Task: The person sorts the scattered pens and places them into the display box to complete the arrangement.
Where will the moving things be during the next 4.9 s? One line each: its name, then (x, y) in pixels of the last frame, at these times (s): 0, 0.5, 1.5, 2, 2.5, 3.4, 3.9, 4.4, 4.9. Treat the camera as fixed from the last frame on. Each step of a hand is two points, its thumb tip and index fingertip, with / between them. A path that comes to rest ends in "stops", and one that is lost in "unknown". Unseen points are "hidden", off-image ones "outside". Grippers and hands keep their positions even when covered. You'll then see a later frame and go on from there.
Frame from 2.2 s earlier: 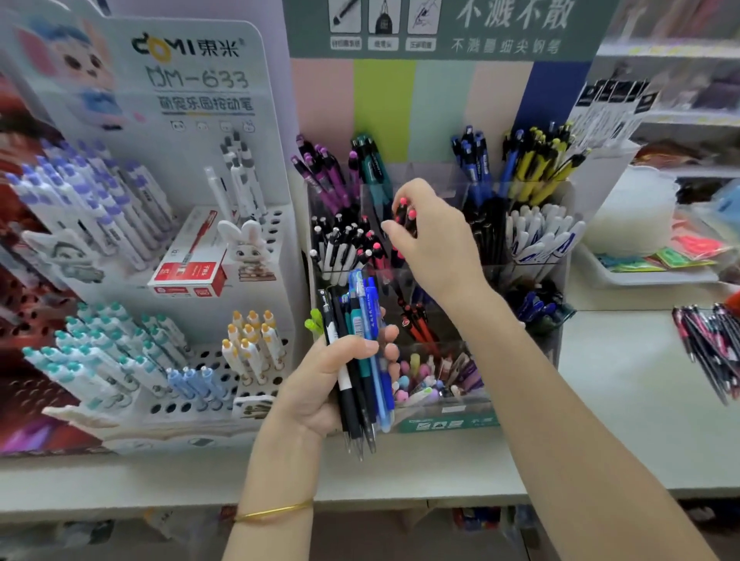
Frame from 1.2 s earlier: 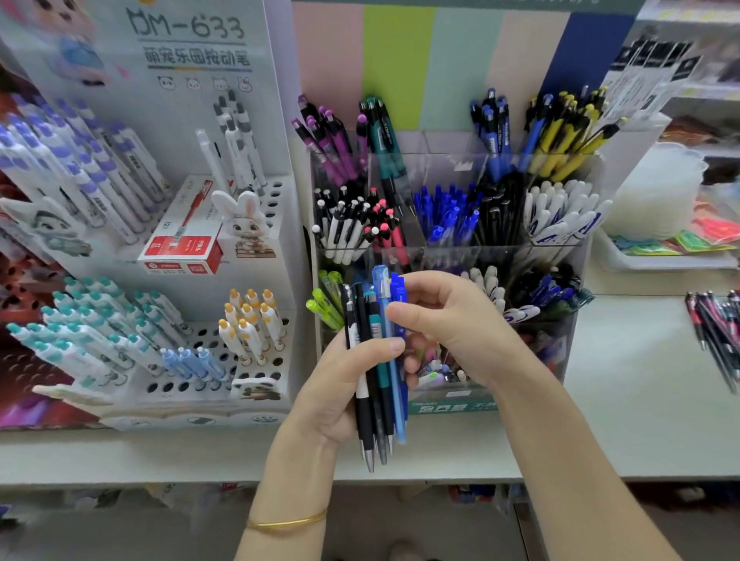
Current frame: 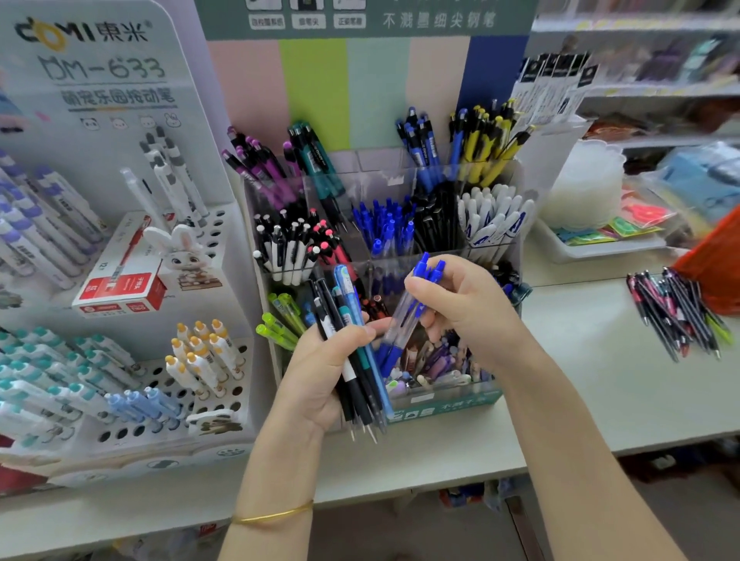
bunch of assorted pens, mostly black: (349, 359) (350, 341) (345, 344) (343, 345) (342, 342) (331, 346) (342, 361) (331, 384) (315, 397)
pair of blue ballpoint pens: (407, 315) (429, 222) (388, 221) (389, 223) (388, 222) (376, 231) hidden hidden hidden
pair of blue ballpoint pens: hidden hidden hidden hidden hidden (350, 299) (379, 311) (405, 327) (401, 310)
light blue pen: (363, 341) (368, 323) (360, 324) (359, 324) (359, 323) (347, 327) (361, 345) (365, 354) (350, 353)
pair of white and black pens: (345, 364) (348, 349) (341, 350) (338, 351) (337, 349) (323, 356) (336, 369) (320, 399) (302, 410)
teal and black pens: (357, 349) (361, 333) (353, 335) (351, 335) (351, 333) (337, 334) (352, 351) (345, 373) (327, 372)
left hand: (377, 331)/(379, 319) (385, 313)/(374, 308) (380, 317)/(374, 306) (374, 316)/(377, 312) (376, 313)/(378, 308) (363, 313)/(375, 306) (371, 332)/(375, 313) (372, 391)/(367, 359) (356, 387)/(361, 382)
right hand: (408, 279)/(409, 285) (436, 199)/(437, 196) (378, 201)/(387, 195) (382, 211)/(397, 209) (393, 204)/(405, 181) (400, 219)/(388, 203) (371, 283)/(365, 267) (344, 303)/(334, 310) (370, 258)/(367, 267)

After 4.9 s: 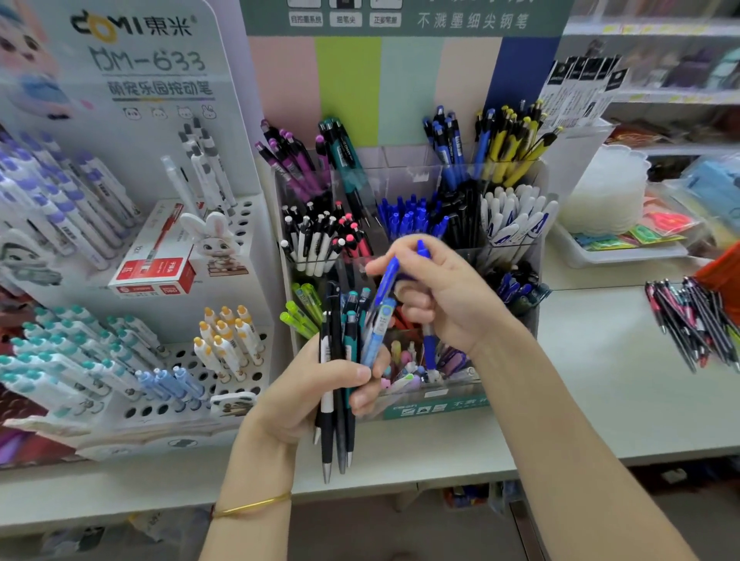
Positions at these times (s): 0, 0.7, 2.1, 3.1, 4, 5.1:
bunch of assorted pens, mostly black: (340, 382) (367, 358) (366, 328) (373, 324) (372, 325) (367, 321)
pair of blue ballpoint pens: (423, 303) (469, 276) (475, 207) (460, 197) (450, 200) (438, 213)
light blue pen: (375, 341) (390, 320) (383, 289) (391, 287) stops
pair of white and black pens: (327, 393) (363, 366) (368, 339) (376, 335) (375, 336) (370, 331)
teal and black pens: (351, 359) (376, 336) (371, 300) (380, 295) (378, 295) (375, 291)
left hand: (379, 375)/(384, 370) (400, 342)/(407, 314) (408, 304)/(402, 284) (408, 302)/(407, 281) (408, 303)/(406, 280) (410, 298)/(407, 273)
right hand: (395, 252)/(392, 260) (493, 228)/(490, 228) (466, 183)/(469, 200) (440, 176)/(457, 202) (437, 209)/(456, 197) (440, 185)/(450, 145)

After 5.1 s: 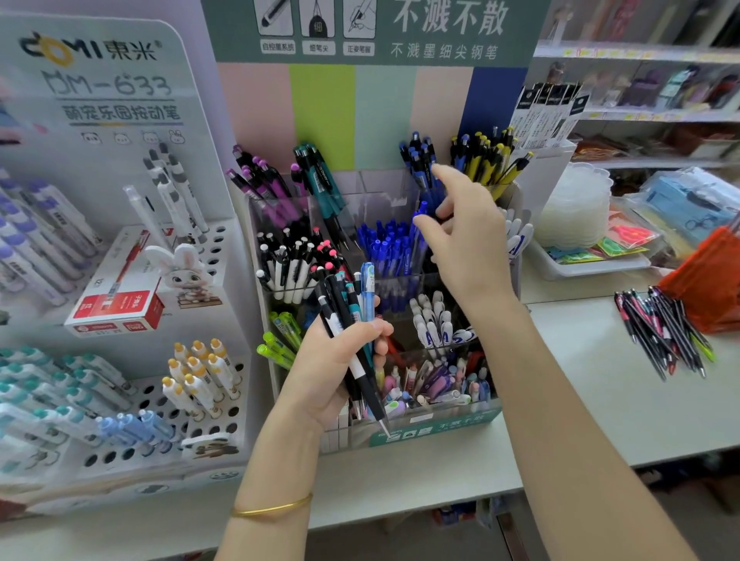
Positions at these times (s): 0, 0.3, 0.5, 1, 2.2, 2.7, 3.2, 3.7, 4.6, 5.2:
bunch of assorted pens, mostly black: (349, 353) (350, 353) (345, 351) (342, 356) (276, 405) (295, 400) (301, 397) (302, 379) (252, 372) (257, 371)
light blue pen: (369, 312) (371, 314) (369, 314) (368, 319) (343, 344) hidden hidden hidden (330, 351) hidden
pair of white and black pens: (353, 363) (351, 365) (347, 363) (345, 369) (281, 422) (341, 348) (359, 365) (323, 338) (283, 253) (278, 257)
teal and black pens: (356, 322) (357, 322) (353, 324) (349, 328) (279, 384) (296, 375) (302, 370) (296, 363) (254, 356) (258, 353)
left hand: (393, 328)/(389, 301) (381, 326)/(385, 299) (386, 325)/(382, 299) (373, 333)/(381, 304) (310, 374)/(303, 351) (325, 372)/(336, 355) (333, 344)/(331, 356) (352, 349)/(323, 342) (277, 331)/(263, 342) (282, 330)/(272, 340)
right hand: (419, 211)/(427, 172) (417, 222)/(413, 195) (418, 214)/(412, 202) (424, 212)/(412, 187) (353, 347)/(359, 331) (337, 298)/(336, 316) (300, 332)/(316, 347) (328, 312)/(336, 326) (275, 215)/(274, 214) (288, 262)/(292, 208)

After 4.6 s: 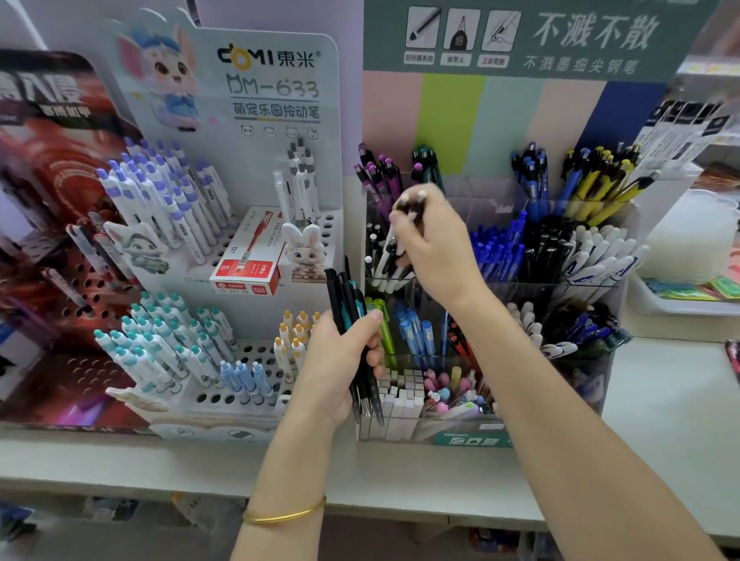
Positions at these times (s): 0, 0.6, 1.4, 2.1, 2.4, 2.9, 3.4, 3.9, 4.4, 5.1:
bunch of assorted pens, mostly black: (355, 345) (359, 345) (353, 340) (387, 351) (404, 356) (409, 288) (408, 268) (411, 280) (465, 332) (586, 234)
teal and black pens: (362, 330) (366, 328) (363, 332) (417, 337) (422, 340) (494, 186) (450, 151) (433, 188) stops
left hand: (380, 312)/(368, 320) (383, 312)/(376, 320) (377, 313)/(379, 303) (420, 333)/(435, 317) (424, 340)/(448, 322) (428, 277)/(452, 267) (416, 254)/(430, 242) (428, 258)/(450, 237) (498, 327)/(511, 333) (521, 318)/(523, 306)
right hand: (395, 208)/(395, 207) (395, 251)/(407, 204) (388, 268)/(377, 220) (413, 280)/(404, 301) (400, 293)/(409, 310) (532, 123)/(523, 157) (461, 96)/(467, 113) (436, 161)/(460, 139) (480, 284)/(478, 299) (596, 210)/(597, 206)

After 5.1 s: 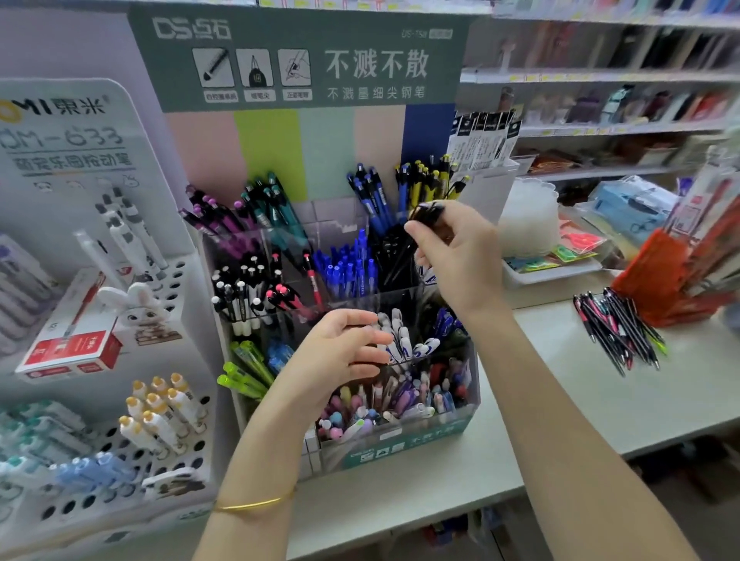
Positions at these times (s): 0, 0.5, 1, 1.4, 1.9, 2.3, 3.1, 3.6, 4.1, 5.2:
bunch of assorted pens, mostly black: (410, 243) (387, 264) hidden hidden hidden hidden hidden hidden hidden hidden
bunch of black, red and teal pens: (606, 327) (606, 327) (606, 327) (606, 327) (605, 327) (606, 328) (587, 332) (583, 333) (574, 338) (582, 300)
left hand: (375, 331)/(378, 317) (368, 331)/(374, 321) (443, 338)/(451, 328) (602, 371)/(599, 365) (626, 318)/(579, 308) (631, 317)/(582, 294) (601, 323)/(579, 310) (597, 328)/(581, 315) (594, 323)/(577, 314) (620, 298)/(606, 283)
right hand: (412, 220)/(414, 216) (402, 265)/(401, 236) (503, 297)/(499, 279) (659, 381)/(654, 367) (693, 337)/(681, 328) (668, 334)/(658, 326) (660, 329)/(650, 321) (650, 324)/(638, 315) (636, 326)/(623, 319) (596, 310)/(581, 313)

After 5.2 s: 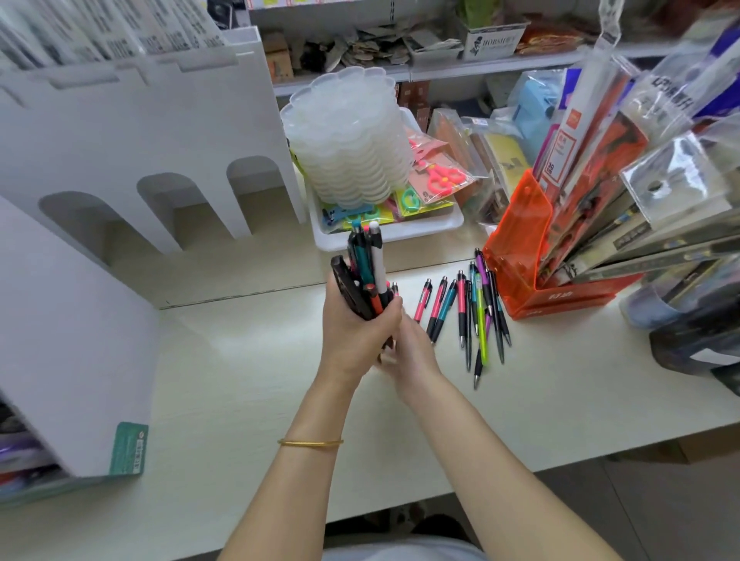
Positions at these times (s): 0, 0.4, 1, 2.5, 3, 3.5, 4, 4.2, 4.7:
bunch of black, red and teal pens: (368, 289) (346, 304) (334, 323) (186, 477) outside outside outside outside outside
pair of pink and black pens: hidden hidden hidden (237, 428) outside outside outside outside outside
left hand: (396, 300)/(375, 274) (360, 292)/(343, 285) (355, 320)/(339, 311) (244, 428)/(245, 407) outside outside outside outside outside
right hand: (383, 306)/(366, 308) (314, 317)/(357, 249) (305, 348)/(337, 281) (210, 394)/(226, 404) outside outside outside outside outside

